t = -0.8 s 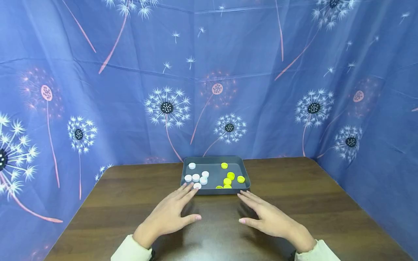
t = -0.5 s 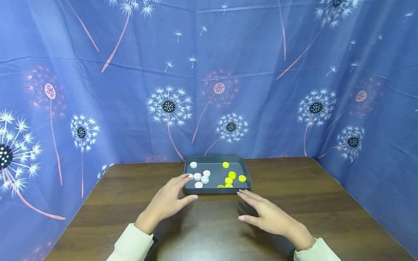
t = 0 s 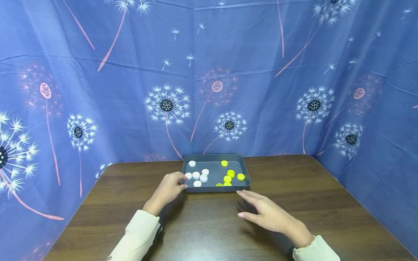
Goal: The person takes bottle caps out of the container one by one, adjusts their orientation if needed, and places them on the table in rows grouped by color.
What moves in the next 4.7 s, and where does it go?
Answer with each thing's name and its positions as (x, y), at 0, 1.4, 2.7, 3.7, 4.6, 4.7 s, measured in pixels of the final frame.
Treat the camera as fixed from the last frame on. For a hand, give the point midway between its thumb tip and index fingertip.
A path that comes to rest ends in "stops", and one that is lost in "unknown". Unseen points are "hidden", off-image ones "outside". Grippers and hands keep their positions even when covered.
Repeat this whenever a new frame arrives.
yellow bottle cap: (241, 177) (241, 177) (240, 176) (242, 171) (245, 191) (246, 194)
right hand: (242, 205) (243, 174) (242, 179) (242, 172) (248, 194) (249, 199)

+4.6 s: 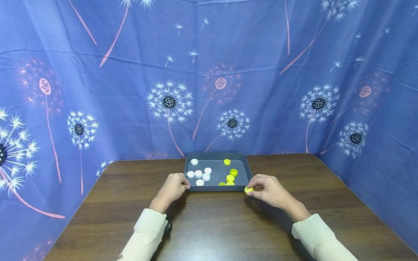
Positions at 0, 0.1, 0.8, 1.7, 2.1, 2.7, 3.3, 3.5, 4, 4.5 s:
yellow bottle cap: (249, 190) (250, 194) (251, 204) stops
right hand: (252, 193) (253, 198) (256, 208) (257, 209) (257, 206) (250, 186) (244, 175) (241, 173) stops

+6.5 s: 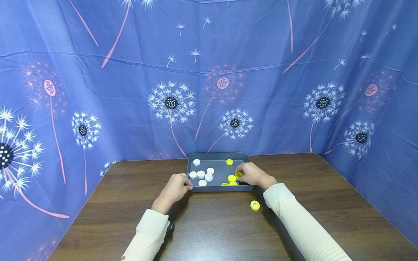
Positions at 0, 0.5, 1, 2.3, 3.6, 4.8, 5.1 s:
yellow bottle cap: (239, 175) (239, 174) (243, 169) (245, 199) (245, 204) stops
right hand: (241, 179) (242, 176) (242, 169) (249, 205) (251, 208) (238, 177) (235, 175)

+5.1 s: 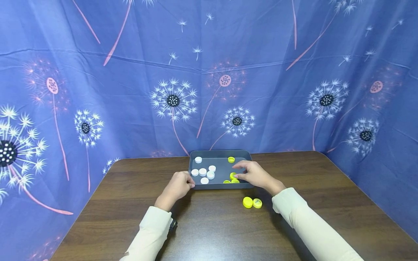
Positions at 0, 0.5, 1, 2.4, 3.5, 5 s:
yellow bottle cap: (233, 175) (234, 176) (236, 176) (237, 175) (237, 176) (236, 203)
right hand: (238, 173) (238, 176) (238, 179) (238, 176) (240, 178) (241, 206)

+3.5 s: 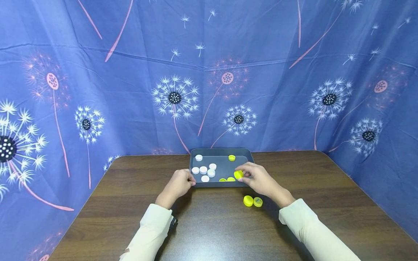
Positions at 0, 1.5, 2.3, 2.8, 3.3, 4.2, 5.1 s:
yellow bottle cap: (238, 175) (237, 202) stops
right hand: (241, 177) (242, 205) (242, 205) (242, 205) (240, 201) (237, 165) (237, 157)

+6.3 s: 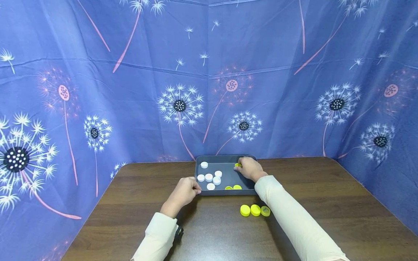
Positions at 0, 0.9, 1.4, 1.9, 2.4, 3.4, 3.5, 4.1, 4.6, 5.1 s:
yellow bottle cap: (237, 165) (239, 170) (240, 171) (240, 172) (253, 184) (269, 221) stops
right hand: (241, 169) (243, 173) (244, 174) (243, 174) (256, 188) (274, 226) stops

